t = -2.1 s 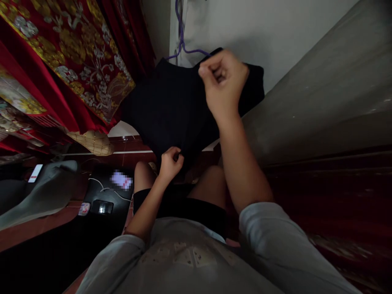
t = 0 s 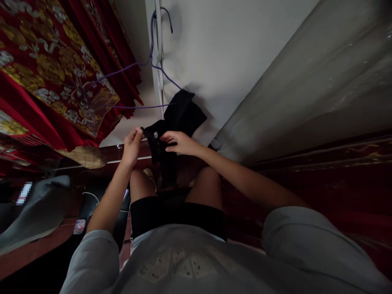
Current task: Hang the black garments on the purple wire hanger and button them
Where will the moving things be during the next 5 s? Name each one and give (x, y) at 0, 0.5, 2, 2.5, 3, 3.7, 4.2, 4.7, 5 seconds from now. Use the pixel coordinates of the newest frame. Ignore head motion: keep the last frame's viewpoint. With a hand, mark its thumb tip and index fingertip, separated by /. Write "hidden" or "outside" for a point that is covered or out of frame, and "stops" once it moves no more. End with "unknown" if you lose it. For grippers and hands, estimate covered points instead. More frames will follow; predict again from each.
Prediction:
black garment: (171, 129) (171, 147) (176, 122) (176, 128) (184, 111) (153, 184) (165, 118) (162, 124) (159, 127)
purple wire hanger: (151, 67) (151, 67) (154, 65) (152, 65) (146, 52) (146, 129) (185, 38) (164, 61) (164, 61)
left hand: (143, 130)/(146, 135) (156, 155)/(152, 160) (119, 97)/(122, 99) (130, 79)/(130, 73) (126, 83)/(129, 79) (175, 120)/(158, 125) (127, 132)/(135, 131) (151, 155)/(150, 155) (143, 158)/(136, 157)
right hand: (164, 151)/(161, 143) (163, 115)/(160, 109) (224, 78)/(222, 70) unknown

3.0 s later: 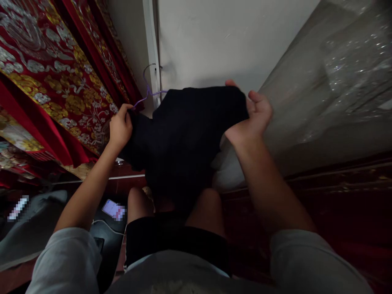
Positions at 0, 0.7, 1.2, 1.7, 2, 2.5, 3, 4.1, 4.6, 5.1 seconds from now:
black garment: (181, 137) (151, 202) (165, 141) (162, 145) (159, 148) (174, 144) (170, 144) (168, 142) (169, 152) (156, 147)
purple wire hanger: (150, 94) (146, 153) (179, 86) (164, 104) stops
left hand: (133, 112)/(135, 110) (172, 146)/(158, 148) (130, 152)/(137, 150) (151, 173)/(150, 173) (143, 176)/(137, 174) (172, 183)/(173, 185) (168, 183)/(169, 183) (176, 187)/(180, 185) (163, 123)/(161, 122) unknown
right hand: (248, 94)/(223, 85) (165, 158)/(162, 135) (194, 126)/(207, 104) (176, 152)/(182, 154) (171, 175)/(174, 176) (172, 179)/(172, 185) (168, 180)/(170, 186) (175, 111)/(177, 120) (170, 113)/(173, 126) (167, 160)/(170, 164)

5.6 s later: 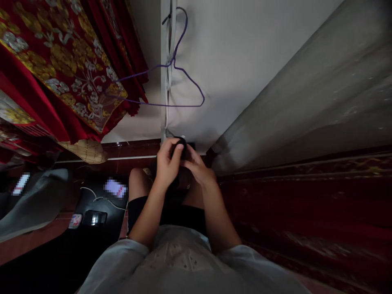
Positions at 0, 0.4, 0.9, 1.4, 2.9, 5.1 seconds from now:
black garment: (180, 155) (188, 152) (173, 150) (175, 140) (188, 130) (176, 120)
purple wire hanger: (173, 67) (173, 67) (173, 67) (173, 67) (177, 59) hidden
left hand: (178, 143)/(178, 144) (177, 167)/(175, 157) (133, 143)/(134, 147) (131, 126)/(130, 131) (135, 96)/(135, 96) (155, 135)/(158, 123)
right hand: (177, 158)/(177, 146) (187, 121)/(181, 115) (201, 110)/(203, 115) (203, 108)/(211, 112) (255, 83)/(220, 97) unknown

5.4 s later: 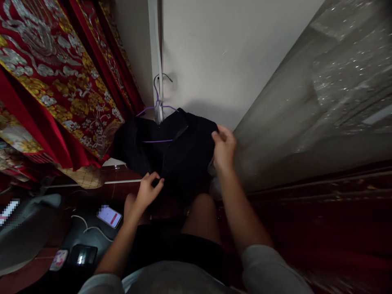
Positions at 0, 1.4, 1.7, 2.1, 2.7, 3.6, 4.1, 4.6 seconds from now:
black garment: (171, 154) (167, 146) (167, 147) (170, 153) (165, 159) (163, 153) (176, 150) (147, 181)
left hand: (162, 179)/(159, 181) (174, 175)/(172, 174) (172, 177)/(172, 176) (164, 139)/(160, 141) (161, 125)/(157, 126) (162, 151)/(157, 154) (144, 135)/(142, 135) (135, 160)/(133, 164)

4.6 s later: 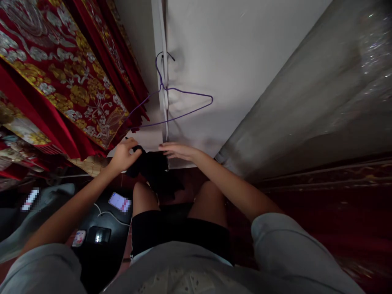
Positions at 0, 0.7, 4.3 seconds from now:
black garment: (153, 169) (171, 157) (178, 142)
left hand: (140, 148)/(139, 153) (144, 163)/(141, 168) (142, 101)/(146, 104)
right hand: (159, 152)/(158, 148) (174, 116)/(176, 117) (222, 105)/(202, 111)

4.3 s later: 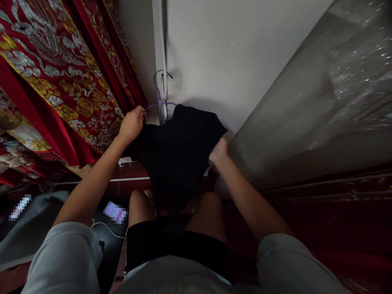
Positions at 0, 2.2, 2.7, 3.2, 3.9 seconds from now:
black garment: (176, 154) (165, 150) (177, 148) (173, 145) (171, 149)
purple wire hanger: (160, 102) (172, 110) stops
left hand: (144, 114)/(147, 116) (151, 167)/(153, 169) (170, 192)/(169, 184) (174, 186)/(174, 187) (173, 182)/(173, 183)
right hand: (217, 121)/(199, 125) (172, 166)/(176, 172) (173, 186)/(176, 187) (177, 178)/(179, 187) (170, 112)/(170, 130)

